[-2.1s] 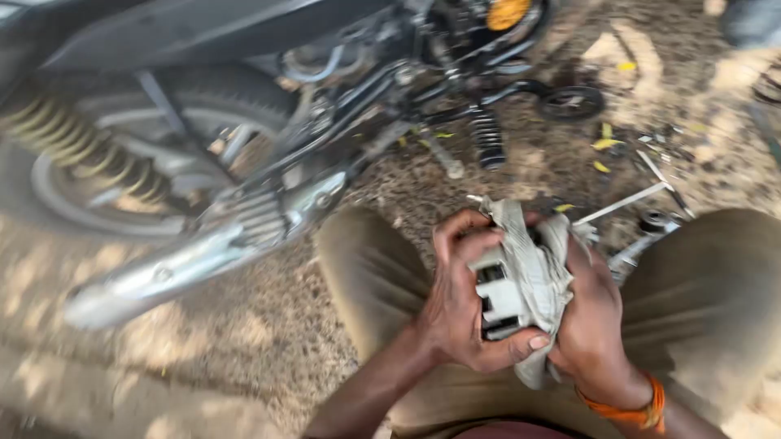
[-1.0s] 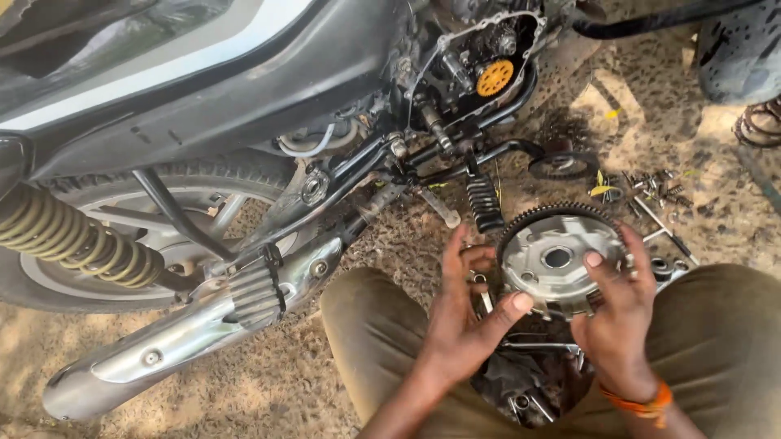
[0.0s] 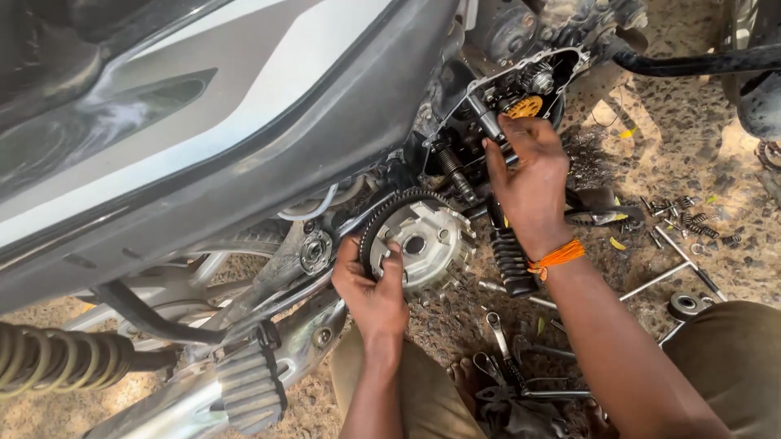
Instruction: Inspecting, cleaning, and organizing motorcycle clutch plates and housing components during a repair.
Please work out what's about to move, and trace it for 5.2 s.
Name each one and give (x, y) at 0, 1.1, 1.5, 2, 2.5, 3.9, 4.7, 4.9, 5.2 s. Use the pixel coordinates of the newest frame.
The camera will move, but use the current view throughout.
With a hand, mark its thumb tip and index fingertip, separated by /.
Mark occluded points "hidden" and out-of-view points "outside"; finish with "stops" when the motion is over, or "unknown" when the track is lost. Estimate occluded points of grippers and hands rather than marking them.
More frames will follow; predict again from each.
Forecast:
metal clutch basket with ring gear: (412, 241) (459, 220) (526, 180) (504, 137) (499, 133) (474, 122) (491, 118) (502, 115) (503, 112)
orange plastic gear: (522, 110) (522, 110) (522, 110) (522, 110) (522, 110) (522, 110) (509, 113) stops
left hand: (390, 251)/(388, 249) (434, 227)/(427, 211) (501, 229)/(472, 197) (431, 206)/(421, 200) (446, 216)/(435, 206) (466, 181)/(447, 125) (484, 166)/(487, 92) (486, 165)/(506, 91) (482, 164)/(518, 86)
right hand: (489, 142)/(501, 115) (491, 247)/(523, 184) (489, 213)/(572, 151) (461, 169)/(563, 112) (462, 145)/(552, 102) (526, 125)/(529, 102) (477, 140)/(529, 95) (478, 134)/(527, 95) (477, 135)/(519, 94)

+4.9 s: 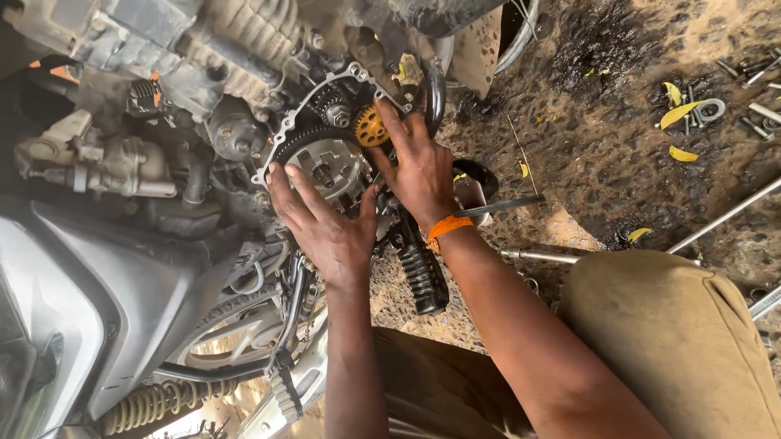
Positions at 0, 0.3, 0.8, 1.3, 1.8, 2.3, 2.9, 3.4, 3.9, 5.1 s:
metal clutch basket with ring gear: (322, 168) (326, 163) (321, 170) (328, 153) (346, 160) stops
grey cloth rag: (542, 411) (542, 411) (542, 411) (542, 411) (542, 411) (542, 411) (557, 400) (566, 393) outside (454, 405)
flat steel washer: (710, 110) (710, 110) (710, 110) (710, 110) (710, 110) (710, 110) (696, 95) hidden hidden outside
orange plastic gear: (372, 124) (378, 121) (369, 132) (394, 110) stops
left hand: (376, 189)/(288, 166) (376, 187)/(302, 150) (366, 193)/(286, 160) (313, 192)/(286, 187) (324, 218)/(295, 206) (440, 323)/(434, 308) (567, 374)/(564, 362) (611, 376)/(612, 357) (468, 391)/(475, 394) (470, 374)/(473, 344)
right hand: (373, 151)/(383, 95) (379, 147)/(380, 95) (372, 161)/(376, 116) (357, 154)/(358, 150) (349, 202)/(376, 198) outside (714, 87)/(715, 71) outside unknown

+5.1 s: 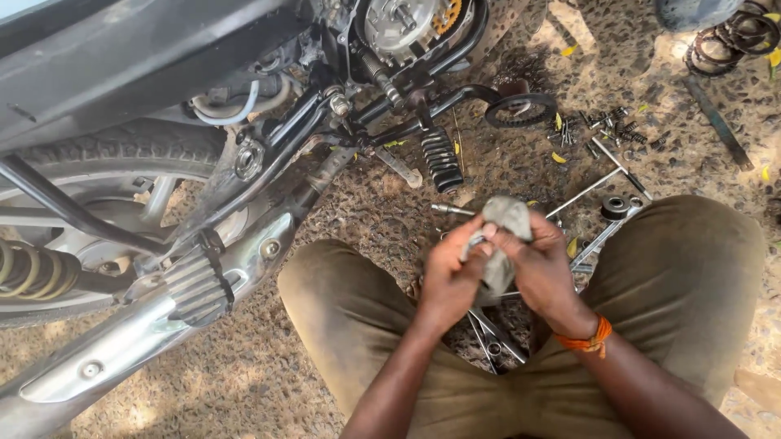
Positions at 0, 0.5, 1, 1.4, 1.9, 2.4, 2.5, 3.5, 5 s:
grey cloth rag: (503, 244) (516, 236) (463, 246) (489, 263) (471, 257) (464, 249) (466, 245) (455, 266) (464, 267)
flat steel washer: (475, 243) (423, 208) (435, 225) (445, 239) (458, 257) (467, 254) (469, 252) (467, 246) (477, 239)
left hand: (489, 239)/(492, 214) (418, 214)/(436, 215) (472, 244)/(470, 240) (489, 258)/(488, 210) (458, 233)/(465, 226) (467, 230)/(464, 226) (464, 222)/(467, 224) (466, 227)/(473, 243) (471, 244)/(479, 251)
right hand: (489, 236)/(486, 214) (551, 187)/(515, 192) (488, 247)/(478, 222) (499, 221)/(487, 226) (487, 267)/(480, 243) (491, 243)/(479, 219) (475, 257)/(470, 228) (478, 261)/(474, 230) (482, 254)/(474, 232)

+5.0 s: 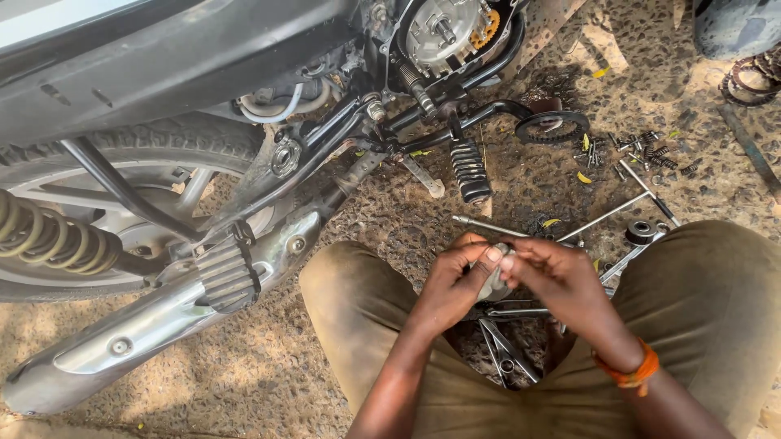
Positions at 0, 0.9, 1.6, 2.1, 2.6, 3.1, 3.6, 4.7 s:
grey cloth rag: (492, 278) (460, 263) (479, 274) (505, 263) (542, 258) (362, 323) (460, 328) (466, 310)
flat steel washer: (505, 252) (477, 37) (485, 38) (490, 25) (490, 25) hidden hidden hidden
left hand: (499, 256)/(506, 264) (445, 224)/(461, 234) (474, 241)/(489, 255) (502, 229)/(511, 247) (535, 225)/(546, 243) (195, 300)/(229, 291) (480, 330)/(460, 286) (490, 305)/(483, 282)
right hand: (509, 267)/(501, 246) (465, 49)/(474, 18) (477, 33)/(478, 19) (485, 55)/(503, 39) (558, 143)/(559, 135) (479, 376)/(491, 355) (477, 319)/(465, 300) (459, 238)/(460, 227)

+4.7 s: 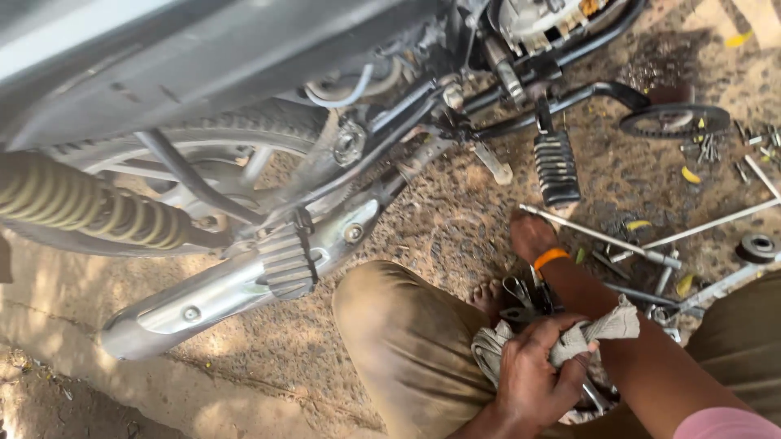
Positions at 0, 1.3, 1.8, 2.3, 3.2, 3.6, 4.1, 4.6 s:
grey cloth rag: (555, 344) (563, 371) (557, 311) (537, 265) (507, 274) (520, 290) (525, 294) (522, 289)
small metal bushing: hidden hidden hidden hidden (625, 290) (623, 315) (621, 347) (594, 285)
left hand: (588, 345)/(582, 315) (560, 368)/(556, 342) (558, 280)/(553, 244) (530, 248)/(523, 234) (488, 263)/(481, 226) (500, 275)/(498, 237) (509, 280)/(508, 243) (513, 285)/(512, 247)
right hand: (523, 229)/(526, 215) (585, 432)/(589, 385) (557, 290)/(556, 240) (541, 290)/(549, 252) (638, 295)/(619, 281) outside (650, 370)/(633, 349) (614, 291)/(596, 266)

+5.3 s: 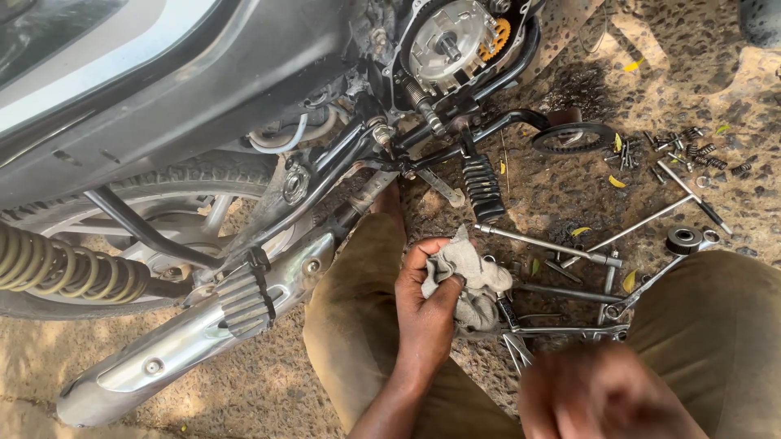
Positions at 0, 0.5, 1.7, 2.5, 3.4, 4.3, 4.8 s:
grey cloth rag: (466, 280) (463, 280) (458, 285) (453, 300) (453, 298) (428, 290) (429, 291)
small metal bushing: (513, 273) (515, 280) (491, 280) (488, 278) (483, 285) (499, 287) (490, 281)
left hand: (457, 278)/(456, 245) (456, 281)/(454, 250) (473, 282)/(468, 260) (475, 284)/(473, 274) (470, 288)/(463, 275) (446, 278)/(430, 271) (445, 275)/(432, 265)
right hand: (595, 391)/(564, 397) (535, 291)/(519, 280) (509, 283)/(498, 270) (509, 281)/(499, 266) (493, 294)/(492, 273) (509, 269)/(510, 307) (501, 287)/(497, 277)

